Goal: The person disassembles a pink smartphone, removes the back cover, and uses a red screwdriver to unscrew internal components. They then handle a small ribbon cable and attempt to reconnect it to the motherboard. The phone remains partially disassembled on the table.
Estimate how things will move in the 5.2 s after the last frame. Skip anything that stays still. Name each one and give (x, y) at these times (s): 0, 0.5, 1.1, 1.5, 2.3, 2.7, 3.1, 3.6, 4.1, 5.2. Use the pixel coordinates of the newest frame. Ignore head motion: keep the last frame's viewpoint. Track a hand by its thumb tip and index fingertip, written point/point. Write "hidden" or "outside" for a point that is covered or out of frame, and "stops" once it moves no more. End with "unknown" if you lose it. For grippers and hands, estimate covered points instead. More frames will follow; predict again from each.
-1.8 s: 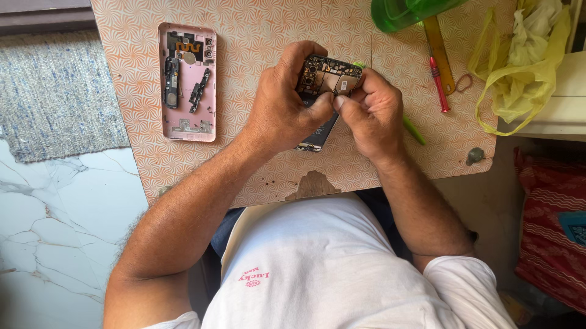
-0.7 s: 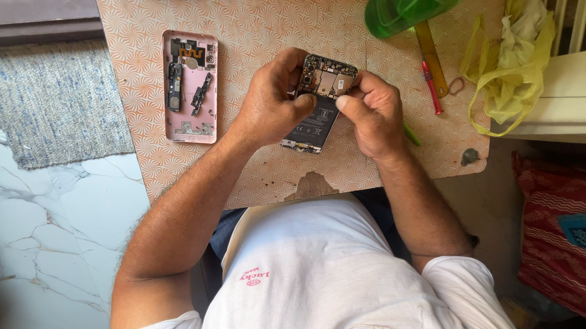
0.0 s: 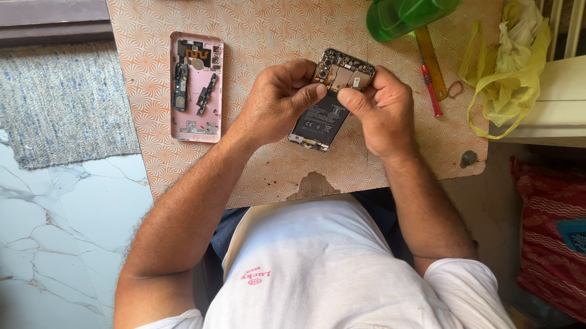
opened phone body with battery: (331, 100) (331, 100) (331, 107) (334, 110) (327, 103) (327, 97) (338, 100) (341, 111) (342, 120) (328, 106)
left hand: (332, 86)/(334, 74) (325, 77)/(333, 72) (337, 90)/(342, 78) (338, 95)/(338, 85) (337, 83)/(340, 67) (336, 73)/(341, 55) (330, 101)/(345, 69) (335, 101)/(344, 92) (340, 107)/(351, 99) (297, 57)/(298, 56)
right hand: (344, 91)/(344, 75) (356, 101)/(352, 84) (354, 95)/(359, 76) (355, 93)/(362, 74) (354, 84)/(349, 71) (341, 105)/(343, 85) (352, 112)/(350, 81) (357, 94)/(364, 71) (350, 78)/(357, 67) (343, 95)/(345, 74)

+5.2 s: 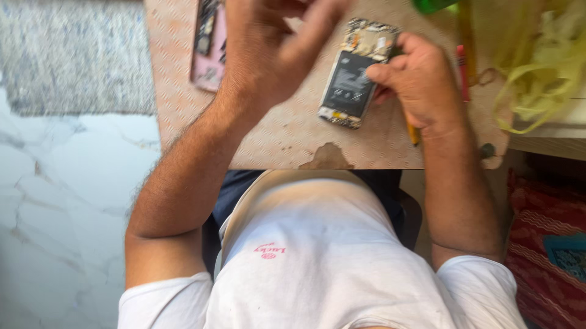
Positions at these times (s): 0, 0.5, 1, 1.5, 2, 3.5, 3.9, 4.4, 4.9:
red screwdriver: (462, 69) (462, 69) (462, 69) (462, 69) (459, 69) (281, 107) (350, 67) (350, 66) (387, 60)
left hand: outside outside outside (284, 250)/(317, 231) (304, 155)/(315, 116) unknown
right hand: (369, 69)/(373, 47) (367, 74)/(393, 30) (452, 73)/(460, 64) (460, 100)/(468, 87) (449, 93)/(462, 72) (327, 104)/(330, 89) (395, 52)/(376, 51) (382, 55)/(364, 57) (423, 58)/(416, 46)

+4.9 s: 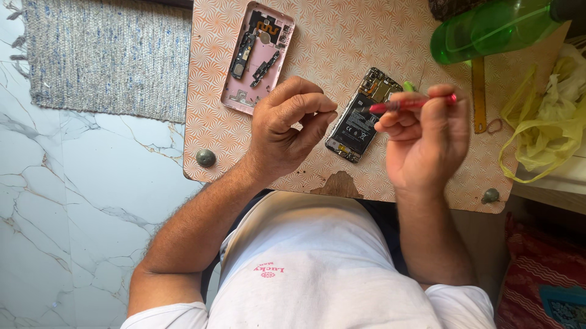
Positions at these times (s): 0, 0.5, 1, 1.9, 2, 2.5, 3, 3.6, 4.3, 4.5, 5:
red screwdriver: (409, 104) (403, 125) (405, 121) (426, 84) (423, 80) (409, 71) (408, 75) (409, 77) (400, 65) (400, 59) (397, 65)
left hand: (336, 116)/(332, 107) (338, 119)/(335, 114) (342, 119)/(337, 112) (355, 164)/(356, 120) stops
right hand: (439, 104)/(433, 92) (420, 132)/(446, 118) (416, 128)/(443, 109) (427, 104)/(454, 91) (424, 102)/(449, 90) (415, 97)/(440, 86) (413, 98)/(439, 86) (413, 99)/(440, 87) (402, 93)/(424, 69) (399, 87)/(420, 63) (402, 78)/(412, 65)

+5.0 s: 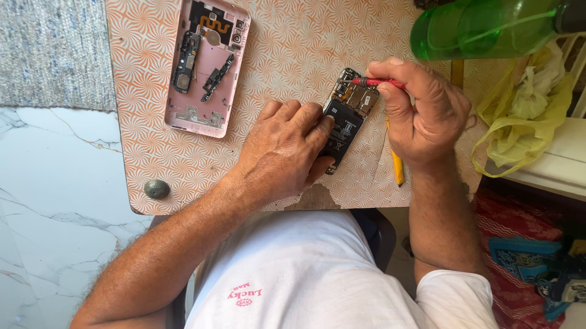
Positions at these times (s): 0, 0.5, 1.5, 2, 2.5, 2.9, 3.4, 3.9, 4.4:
right hand: (380, 81)/(391, 66) (374, 80)/(383, 61) (381, 70)/(386, 61) (376, 75)/(388, 56) (376, 77)/(386, 54) (367, 78)/(380, 53) (365, 76)/(378, 49) (363, 74)/(386, 41) (351, 74)/(374, 42)

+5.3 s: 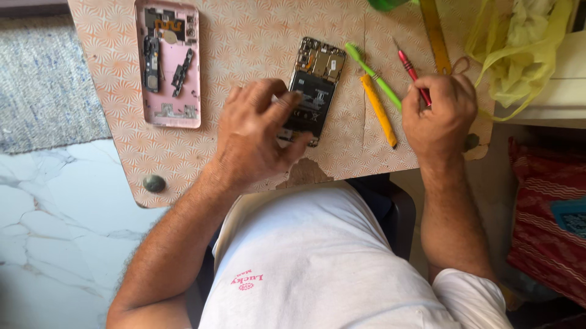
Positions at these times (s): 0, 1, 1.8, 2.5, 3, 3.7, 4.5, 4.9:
pink phone back cover: (170, 64) (170, 64) (184, 55) (186, 58) (188, 48) (187, 56) (226, 81) (182, 72)
black speaker module: (152, 63) (152, 63) (152, 63) (152, 63) (162, 53) (211, 87) stops
narrow black bracket: (182, 72) (182, 72) (182, 72) (182, 72) (192, 72) (228, 89) stops
left hand: (304, 133)/(295, 94) (221, 97)/(178, 66) (210, 98)/(140, 51) (220, 101)/(153, 57) (214, 93)/(143, 36) (179, 84)/(131, 47) (223, 108)/(223, 97) (169, 99)/(154, 89)
right hand: (414, 87)/(421, 90) (310, 115)/(314, 98) (303, 115)/(308, 97) (298, 120)/(301, 102) (297, 125)/(298, 108) (298, 129)/(301, 114) (309, 126)/(316, 119) (309, 126)/(318, 120)

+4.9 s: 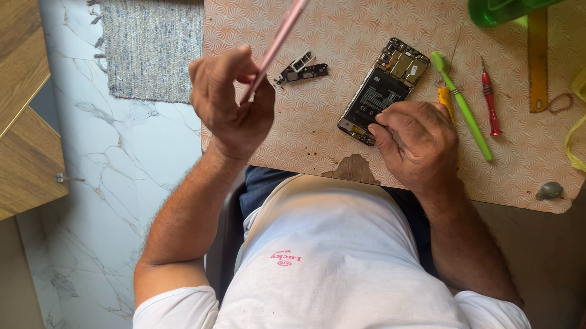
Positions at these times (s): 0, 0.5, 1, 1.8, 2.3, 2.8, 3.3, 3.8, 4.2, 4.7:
pink phone back cover: (277, 44) (292, 42) (290, 43) (275, 37) (330, 48) (293, 67) (322, 86) (334, 98) (340, 101) (344, 101)
left hand: (257, 67)/(251, 53) (266, 65)/(269, 58) (260, 60)/(265, 53) (238, 39)/(244, 32) (296, 69)/(289, 41) (260, 65)/(331, 47) (275, 71)/(349, 79) (298, 64)/(361, 93) (317, 72)/(364, 102) (320, 73)/(365, 107)
right hand: (372, 125)/(382, 121) (372, 126)/(382, 121) (370, 126)/(379, 122) (362, 122)/(372, 117) (335, 92)/(339, 67) (309, 124)/(315, 103) (344, 96)/(352, 73) (344, 107)/(332, 90) (344, 114)/(326, 95) (348, 118)/(338, 100)

